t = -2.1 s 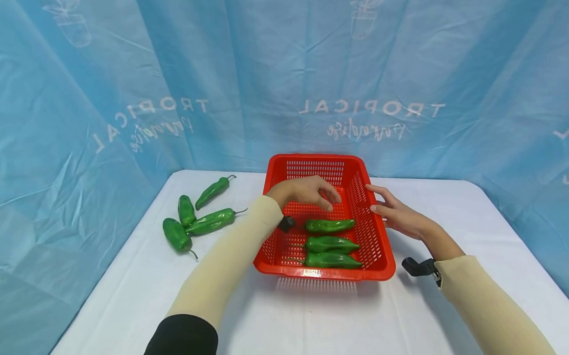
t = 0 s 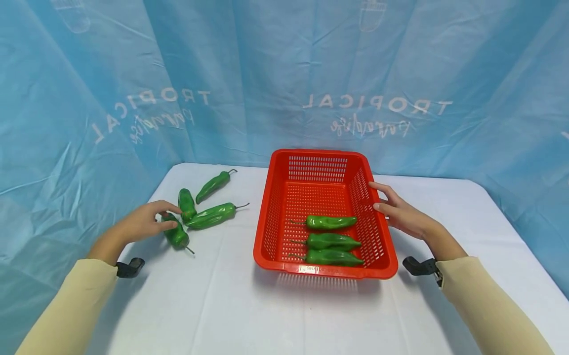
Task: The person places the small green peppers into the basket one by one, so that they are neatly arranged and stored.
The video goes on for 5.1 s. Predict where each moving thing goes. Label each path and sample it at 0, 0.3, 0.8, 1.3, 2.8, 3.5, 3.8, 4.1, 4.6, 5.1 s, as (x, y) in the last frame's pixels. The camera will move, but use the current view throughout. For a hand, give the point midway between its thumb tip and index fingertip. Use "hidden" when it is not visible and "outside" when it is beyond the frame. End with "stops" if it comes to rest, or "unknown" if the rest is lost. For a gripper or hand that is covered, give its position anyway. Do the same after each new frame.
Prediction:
green pepper: (175, 231) (175, 232) (175, 233) (174, 233) (164, 230) (175, 209) (201, 210) (234, 208) (270, 192) (304, 183)
left hand: (181, 220) (180, 223) (182, 225) (181, 227) (172, 226) (184, 208) (209, 207) (240, 210) (278, 195) (307, 190)

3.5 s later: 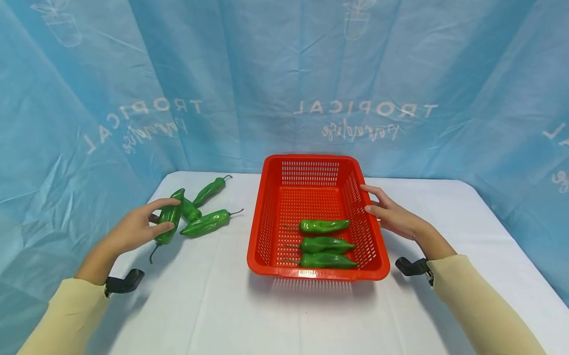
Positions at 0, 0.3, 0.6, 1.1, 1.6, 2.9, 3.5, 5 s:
green pepper: (169, 217) (195, 217) (228, 214) (263, 197) (297, 187) (315, 204) (320, 212) (323, 216)
left hand: (179, 215) (203, 213) (234, 215) (271, 200) (300, 194) (323, 205) (326, 214) (334, 202)

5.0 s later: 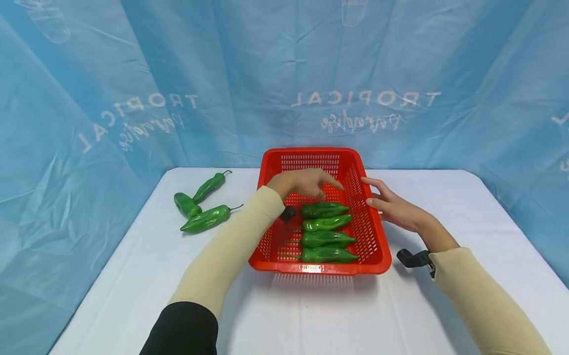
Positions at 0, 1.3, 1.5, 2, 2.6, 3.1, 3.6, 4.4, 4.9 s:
green pepper: (206, 219) (206, 219) (206, 219) (209, 220) (211, 219) (213, 222) (210, 228) (208, 231) (211, 241)
left hand: (335, 196) (225, 205) (217, 209) (211, 217) (209, 219) (210, 222) (196, 213) (200, 233) (211, 230)

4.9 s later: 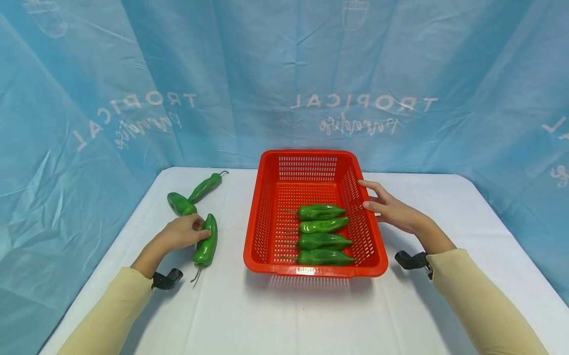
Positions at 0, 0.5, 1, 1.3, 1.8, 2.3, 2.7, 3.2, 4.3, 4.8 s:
green pepper: (207, 242) (211, 239) (210, 241) (210, 240) (211, 234) (206, 209) (215, 176) (267, 153) (314, 185) (316, 190)
left hand: (208, 230) (216, 223) (219, 232) (218, 234) (217, 230) (211, 204) (219, 173) (273, 153) (319, 185) (322, 191)

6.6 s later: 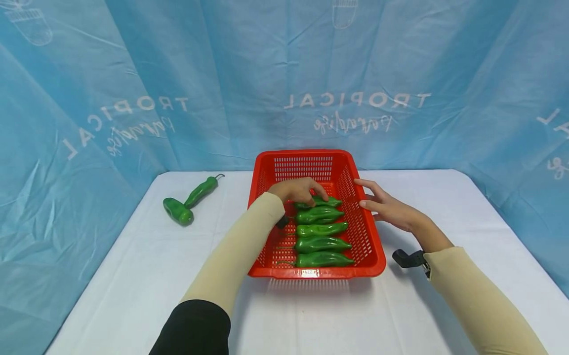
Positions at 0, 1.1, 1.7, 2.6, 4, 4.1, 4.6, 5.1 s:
green pepper: (178, 211) (178, 211) (178, 211) (178, 211) (179, 218) (178, 219) (169, 219) (170, 222)
left hand: (323, 204) (319, 175) (255, 182) (184, 194) (180, 208) (178, 208) (173, 215) (177, 220)

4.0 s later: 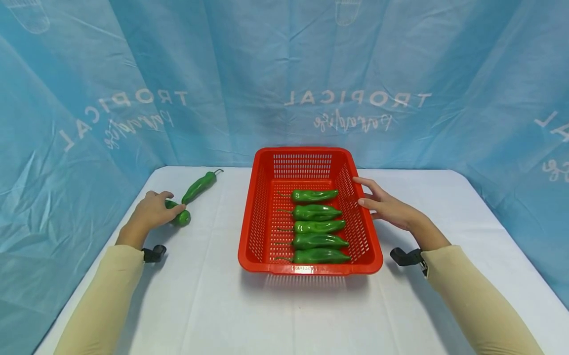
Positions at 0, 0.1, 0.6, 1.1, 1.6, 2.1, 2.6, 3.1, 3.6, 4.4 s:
green pepper: (177, 213) (176, 214) (167, 214) (168, 217) (165, 220) (162, 220) (165, 206) (192, 189) (235, 167) (290, 167)
left hand: (178, 203) (176, 203) (171, 210) (175, 215) (174, 214) (170, 218) (173, 205) (197, 185) (239, 167) (297, 168)

